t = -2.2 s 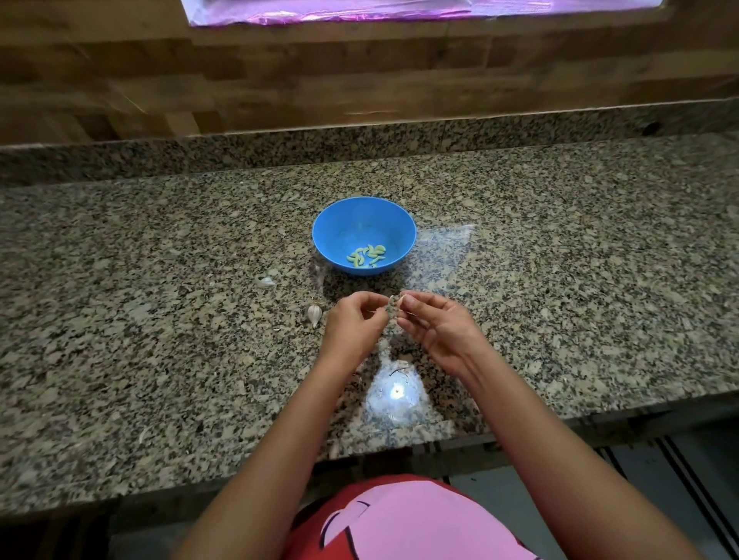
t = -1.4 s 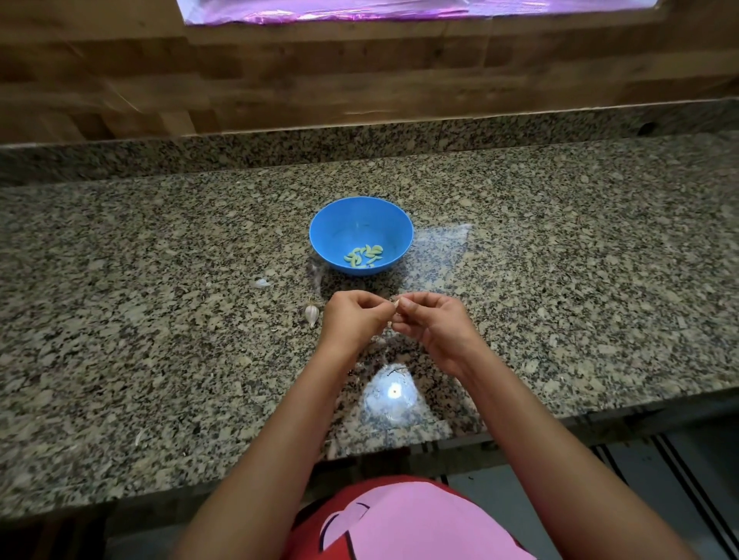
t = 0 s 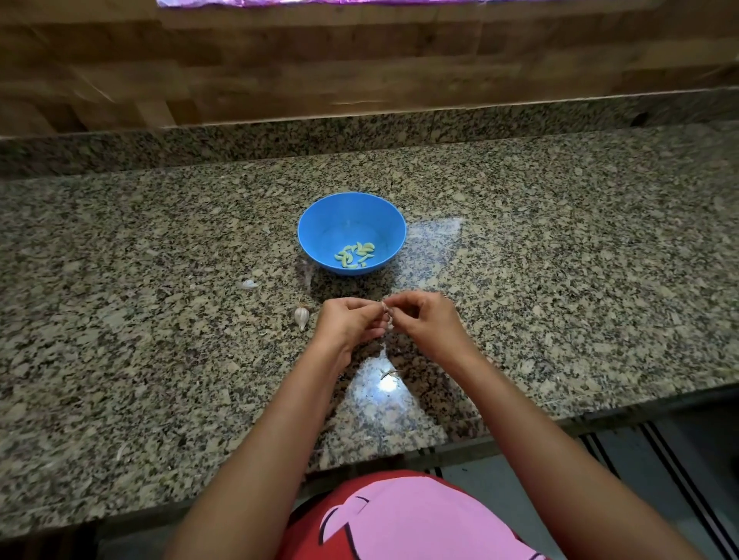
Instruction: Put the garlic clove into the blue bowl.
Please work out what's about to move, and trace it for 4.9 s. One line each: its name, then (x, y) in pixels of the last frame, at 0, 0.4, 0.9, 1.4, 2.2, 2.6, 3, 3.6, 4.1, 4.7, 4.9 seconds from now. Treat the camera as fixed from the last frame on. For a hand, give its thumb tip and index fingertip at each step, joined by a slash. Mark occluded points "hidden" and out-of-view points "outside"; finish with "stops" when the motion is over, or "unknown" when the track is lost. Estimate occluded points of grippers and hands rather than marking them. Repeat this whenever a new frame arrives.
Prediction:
small garlic clove: (385, 307) (395, 302) (397, 301) (402, 303) (403, 293) hidden hidden hidden hidden hidden hidden
garlic skin scraps: hidden (391, 374) (391, 374) (391, 374) (391, 374) (399, 365) (406, 357) (418, 344) (417, 355) outside outside
left hand: (382, 307)/(385, 311) (376, 315)/(375, 317) (395, 308)/(395, 301) (391, 312)/(395, 303) (362, 314)/(369, 306) (336, 327)/(344, 313) (324, 331)/(330, 316) (409, 366)/(341, 317) (382, 371)/(391, 360) outside outside
right hand: (389, 310)/(383, 302) (400, 306)/(397, 304) (393, 308)/(399, 298) (398, 306)/(411, 295) (397, 299)/(394, 291) (350, 381)/(376, 316) (342, 347)/(344, 320) (409, 336)/(405, 331) (410, 345)/(403, 337) outside outside

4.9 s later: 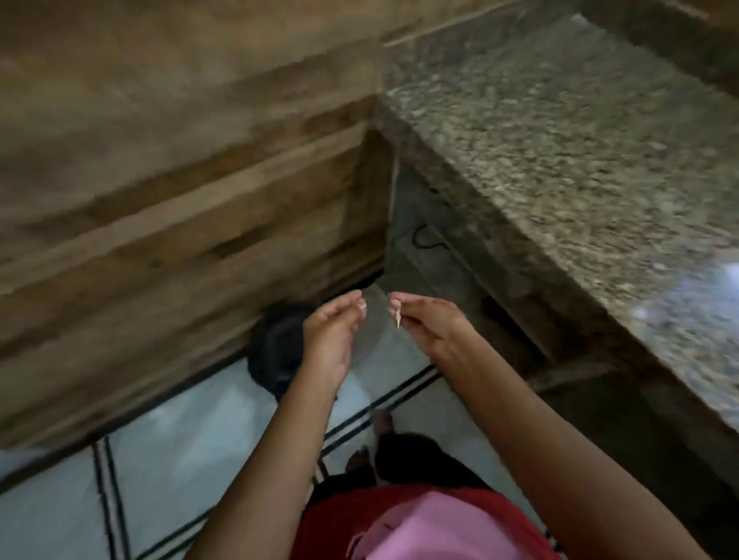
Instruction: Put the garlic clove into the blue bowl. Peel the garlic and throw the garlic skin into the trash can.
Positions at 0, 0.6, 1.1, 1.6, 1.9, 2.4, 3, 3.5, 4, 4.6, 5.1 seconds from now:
garlic skin scraps: (397, 314) (290, 311) hidden hidden hidden hidden hidden hidden hidden hidden hidden
left hand: (363, 309)/(360, 296) (276, 331)/(275, 318) (278, 283)/(298, 294) (415, 223)/(422, 222) (729, 292)/outside outside outside outside outside outside outside
right hand: (391, 309)/(388, 300) (295, 318)/(288, 312) (281, 287)/(279, 299) (468, 235)/(467, 230) outside outside outside outside outside outside outside

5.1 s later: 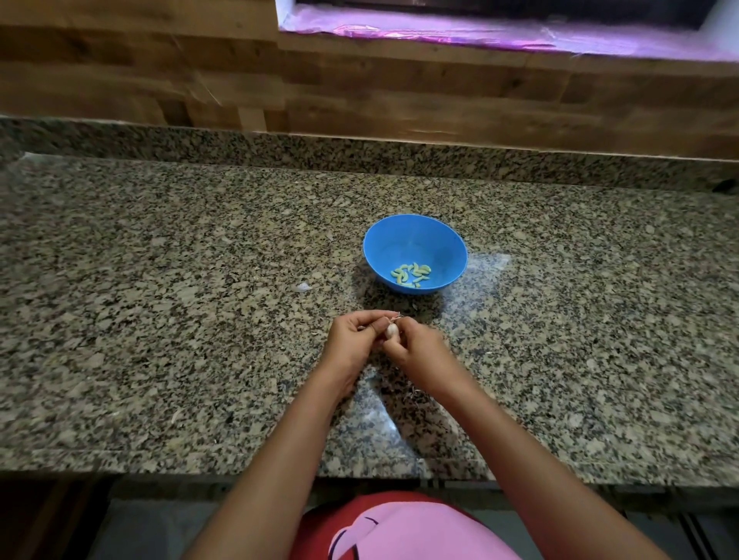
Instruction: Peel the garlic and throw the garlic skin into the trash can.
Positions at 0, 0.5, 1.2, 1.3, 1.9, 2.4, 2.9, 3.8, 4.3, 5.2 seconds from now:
partial garlic bulb: (391, 331) (389, 326) (383, 335) (383, 336) (375, 340) hidden hidden hidden hidden hidden
left hand: (386, 323)/(397, 316) (384, 313)/(393, 311) (378, 323)/(388, 322) (377, 322)/(387, 322) (373, 324)/(379, 322) (378, 305)/(379, 304) (375, 325)/(378, 323) (372, 326)/(367, 324) (375, 325)/(369, 316) (376, 328)/(375, 315)
right hand: (385, 332)/(389, 334) (380, 322)/(379, 326) (377, 337)/(371, 334) (375, 334)/(371, 345) (380, 325)/(377, 342) (381, 322)/(373, 342) (378, 329)/(374, 338) (373, 339)/(364, 332) (370, 332)/(364, 328) (380, 326)/(376, 325)

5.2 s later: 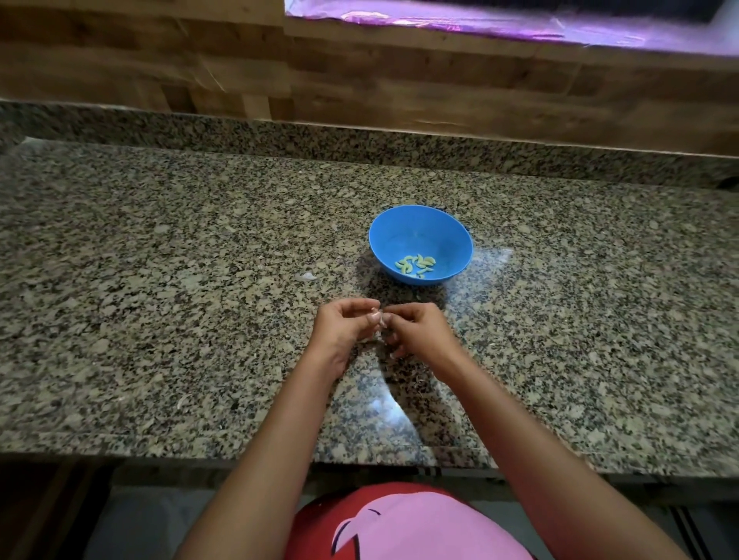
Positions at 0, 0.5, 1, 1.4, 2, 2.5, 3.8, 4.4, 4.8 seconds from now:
small garlic clove: (379, 316) (389, 317) (399, 319) (407, 319) (423, 320) (424, 315) (435, 336) (433, 326) (437, 325)
left hand: (381, 318)/(380, 305) (403, 345)/(399, 315) (394, 349)/(396, 329) (400, 321)/(401, 317) (415, 320)/(418, 316) (419, 306)/(420, 304) (409, 342)/(419, 345) (429, 325)/(433, 322) (434, 324)/(436, 325)
right hand: (385, 316)/(380, 315) (415, 331)/(415, 330) (417, 352)/(410, 346) (406, 325)/(396, 321) (422, 327)/(418, 324) (421, 321)/(419, 319) (435, 326)/(427, 330) (433, 332)/(436, 325) (436, 333)/(434, 323)

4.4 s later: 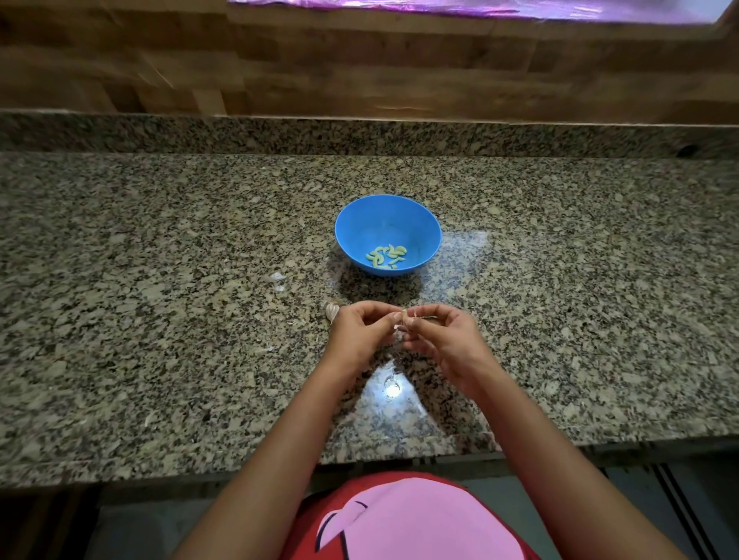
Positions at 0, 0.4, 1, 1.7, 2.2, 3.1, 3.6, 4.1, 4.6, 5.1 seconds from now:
left hand: (400, 316)/(405, 313) (405, 315)/(408, 316) (403, 312)/(407, 314) (398, 301)/(410, 314) (375, 289)/(383, 301) (412, 324)/(415, 321) (413, 324)/(414, 318) (412, 323)/(407, 322) (397, 310)/(401, 308) (414, 312)/(416, 313)
right hand: (405, 322)/(407, 316) (407, 323)/(406, 314) (408, 318)/(411, 312) (407, 317)/(403, 307) (406, 328)/(399, 321) (410, 326)/(413, 312) (416, 327)/(417, 312) (414, 326)/(409, 321) (416, 325)/(423, 310) (418, 323)/(427, 311)

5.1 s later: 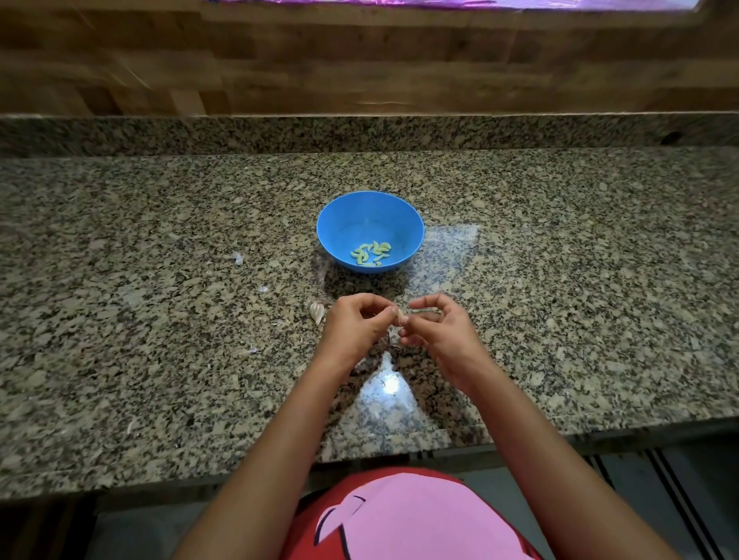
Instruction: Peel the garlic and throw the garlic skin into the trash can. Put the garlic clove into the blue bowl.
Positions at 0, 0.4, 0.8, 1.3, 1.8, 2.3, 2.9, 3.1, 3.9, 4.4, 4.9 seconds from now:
small garlic clove: (401, 316) (408, 310) (417, 301) (433, 293) (430, 286) (430, 286) (430, 286) (430, 286) hidden hidden hidden
garlic skin scraps: hidden hidden hidden hidden hidden hidden (344, 351) (260, 391) outside outside hidden
left hand: (397, 308)/(399, 310) (387, 299)/(390, 301) (393, 297)/(398, 307) (386, 299)/(393, 298) (345, 322)/(356, 309) (348, 339)/(342, 321) (333, 356)/(340, 344) (251, 401)/(252, 389) outside outside outside
right hand: (401, 319)/(410, 306) (410, 315)/(403, 301) (422, 296)/(414, 303) (425, 296)/(425, 279) (348, 362)/(372, 309) (377, 358)/(374, 355) (356, 349)/(342, 346) (268, 397)/(257, 399) outside outside outside

